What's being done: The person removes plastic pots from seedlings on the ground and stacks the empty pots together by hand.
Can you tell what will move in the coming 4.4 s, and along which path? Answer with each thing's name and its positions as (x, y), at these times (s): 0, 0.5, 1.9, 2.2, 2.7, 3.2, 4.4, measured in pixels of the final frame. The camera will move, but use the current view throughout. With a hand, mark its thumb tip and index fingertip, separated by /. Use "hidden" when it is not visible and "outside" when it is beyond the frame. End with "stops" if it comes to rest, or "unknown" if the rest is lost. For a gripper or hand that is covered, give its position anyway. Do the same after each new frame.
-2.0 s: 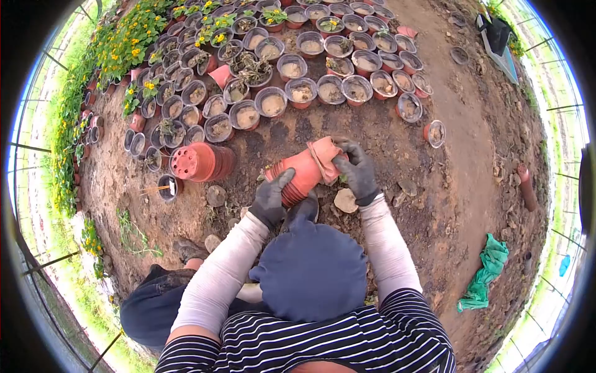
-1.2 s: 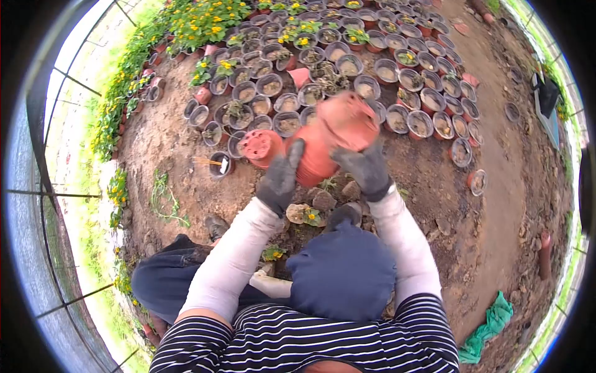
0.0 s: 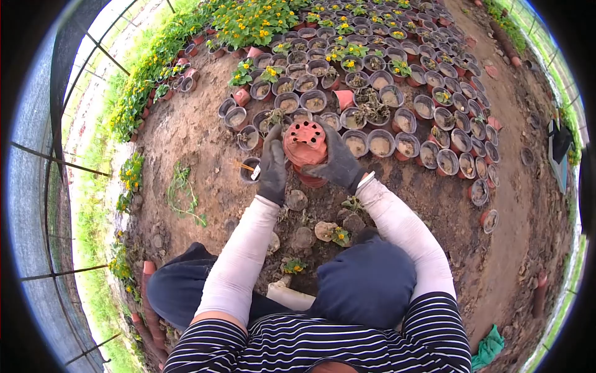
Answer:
short stack of red plastic pots: (305, 145) (309, 152) (306, 157) stops
red plastic pot: (489, 221) (489, 221) (453, 213) (401, 217) (386, 198) (405, 200) (393, 196)
red plastic pot: (478, 192) (478, 192) (478, 192) (478, 192) (478, 192) (478, 192) (463, 196)
left hand: (286, 143)/(282, 128) (312, 171)/(302, 143) (375, 218)/(374, 213) (380, 199)/(393, 206) (364, 191)/(372, 191) (385, 203)/(388, 204) (381, 192)/(386, 191)
right hand: (304, 169)/(316, 120) (312, 175)/(324, 133) (459, 214)/(458, 208) (407, 210)/(403, 203) (393, 204)/(398, 192) (403, 198)/(408, 194) (471, 197)/(472, 190)

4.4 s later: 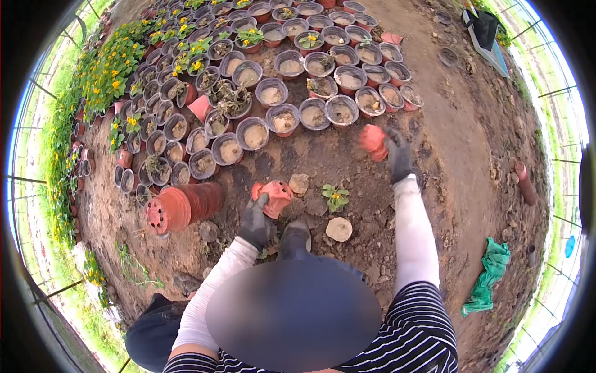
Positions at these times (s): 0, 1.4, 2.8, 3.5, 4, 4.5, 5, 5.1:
red plastic pot: (273, 198) (249, 214) (115, 258) (82, 262) hidden hidden hidden hidden
red plastic pot: (374, 142) (286, 184) (188, 154) (144, 197) (159, 214) (158, 205) (168, 203) (163, 208)
left hand: (264, 195)/(273, 187) (261, 201)/(267, 200) (144, 260)/(138, 241) (164, 230)/(148, 203) (189, 231)/(172, 204) (180, 227)/(159, 199) (186, 221)/(170, 195) (174, 232)/(151, 201)
right hand: (384, 140)/(383, 130) (293, 181)/(301, 165) (187, 168)/(181, 154) (143, 224)/(138, 179) (160, 236)/(142, 194) (155, 230)/(146, 180) (174, 223)/(159, 185) (176, 225)/(159, 186)

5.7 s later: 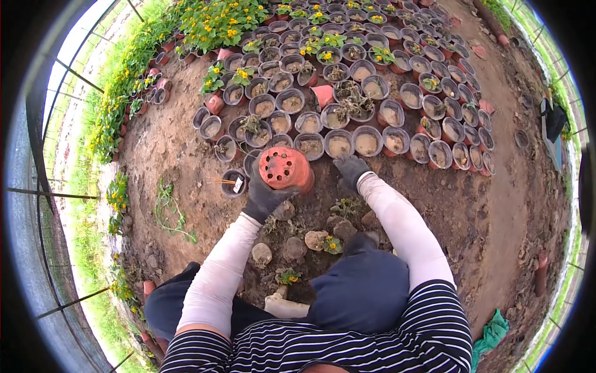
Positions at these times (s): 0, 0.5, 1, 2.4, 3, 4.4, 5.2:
tall stack of red plastic pots: (294, 174) (299, 170) (300, 167) (316, 165) (307, 168) (316, 162) (314, 163)
red plastic pot: (281, 168) (292, 167) (292, 164) (314, 162) hidden hidden hidden
red plastic pot: (339, 145) (344, 193) (345, 195) (370, 161) (303, 163) (313, 157) hidden
red plastic pot: (367, 142) (367, 142) (367, 142) (367, 142) (367, 142) (409, 197) (314, 148)
left hand: (296, 190)/(274, 156) (309, 188)/(284, 155) (307, 184)/(283, 153) (325, 186)/(301, 148) (314, 188)/(293, 146) (324, 181)/(302, 146) (335, 166)/(324, 132)
right hand: (341, 181)/(337, 163) (349, 203)/(347, 179) (340, 199)/(340, 190) (384, 148)/(384, 137) (356, 151)/(358, 141) (414, 194)/(419, 187) (321, 165)/(315, 140)

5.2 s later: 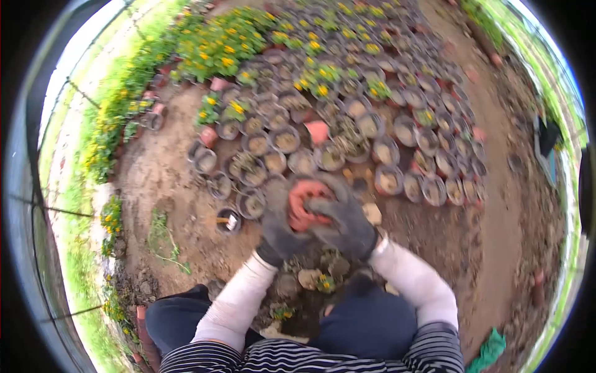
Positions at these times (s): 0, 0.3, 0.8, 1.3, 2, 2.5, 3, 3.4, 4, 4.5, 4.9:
tall stack of red plastic pots: (308, 213) (308, 214) (319, 214) (322, 217) (332, 207) (331, 211) (331, 214) (330, 217) (336, 216) (335, 216) (334, 206)
red plastic pot: (308, 204) (305, 209) (312, 207) (317, 212) (330, 200) hidden hidden hidden hidden hidden hidden
red plastic pot: (388, 180) (388, 180) (391, 229) (391, 232) (425, 238) (321, 194) (318, 206) (319, 202) (324, 201) stops
red plastic pot: (413, 186) (413, 186) (413, 186) (413, 186) (413, 186) (413, 186) (413, 186) (413, 188) (388, 211) (388, 219) (391, 196)
left hand: (329, 223)/(319, 188) (313, 235)/(293, 196) (320, 235)/(296, 199) (325, 239)/(302, 202) (336, 229)/(313, 191) (320, 224)/(310, 198) (335, 229)/(300, 173) (337, 226)/(311, 181) (341, 222)/(316, 182) (341, 226)/(316, 184) (340, 227)/(315, 184)
right hand: (315, 222)/(309, 200) (373, 192)/(376, 175) (394, 231)/(402, 220) (386, 234)/(395, 225) (431, 231)/(436, 224) (331, 215)/(351, 174) (320, 233)/(340, 182) (407, 203)/(408, 194) (388, 215)/(397, 198) (391, 214)/(394, 211) (397, 203)/(415, 180)

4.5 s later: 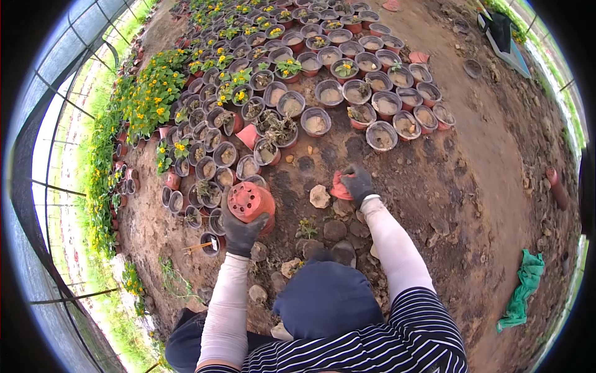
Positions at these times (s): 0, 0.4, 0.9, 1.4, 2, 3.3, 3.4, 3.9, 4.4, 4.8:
red plastic pot: (343, 186) (284, 173) (242, 207) (243, 203) (243, 204) hidden hidden hidden hidden hidden
red plastic pot: (381, 136) (381, 136) (381, 136) (372, 149) (359, 169) (251, 196) (247, 199) (245, 202) (236, 201) (234, 201)
red plastic pot: (406, 126) (406, 126) (406, 126) (406, 126) (406, 126) (406, 126) (406, 126) (404, 161) (393, 174) (396, 183)
left hand: (267, 216)/(231, 189) (269, 217)/(232, 189) (264, 223)/(221, 191) (264, 217)/(226, 193) (264, 218)/(226, 193) (270, 213)/(228, 181) (266, 215)/(227, 185) (261, 217)/(228, 190) (253, 217)/(221, 191) (253, 216)/(222, 192)
right hand: (341, 179)/(345, 175) (285, 178)/(296, 146) (253, 234)/(248, 183) (373, 146)/(377, 136) (357, 176)/(359, 158) (267, 224)/(263, 176) (305, 185)/(302, 163) (408, 157)/(410, 155) (388, 179)/(394, 159) (391, 177)/(397, 166)

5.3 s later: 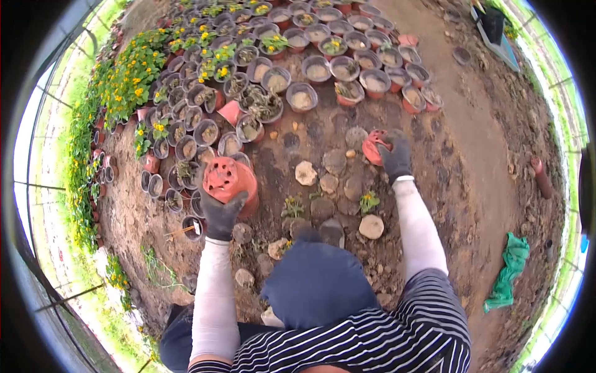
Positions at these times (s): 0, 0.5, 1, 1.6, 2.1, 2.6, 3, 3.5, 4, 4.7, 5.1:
red plastic pot: (376, 147) (221, 177) (225, 191) (216, 187) (218, 187) (215, 190) (218, 187) (221, 182) hidden hidden hidden
red plastic pot: (413, 99) (413, 99) (413, 99) (414, 99) (395, 156) (398, 164) (404, 149) (308, 130) (211, 179) (217, 189) (212, 194)
left hand: (242, 193)/(208, 168) (245, 205)/(213, 167) (236, 209)/(206, 180) (235, 203)/(205, 180) (237, 201)/(208, 178) (234, 206)/(203, 184) (236, 205)/(206, 182) (244, 201)/(210, 174) (236, 201)/(219, 180) (237, 205)/(206, 180) (232, 209)/(206, 188)
right hand: (382, 144)/(386, 138) (221, 202)/(221, 149) (234, 218)/(232, 163) (411, 114)/(413, 107) (405, 143)/(405, 140) (400, 167)/(400, 157) (404, 146)/(408, 139) (320, 129)/(322, 117) (210, 209)/(201, 149) (321, 136)/(322, 119) (423, 120)/(427, 103)

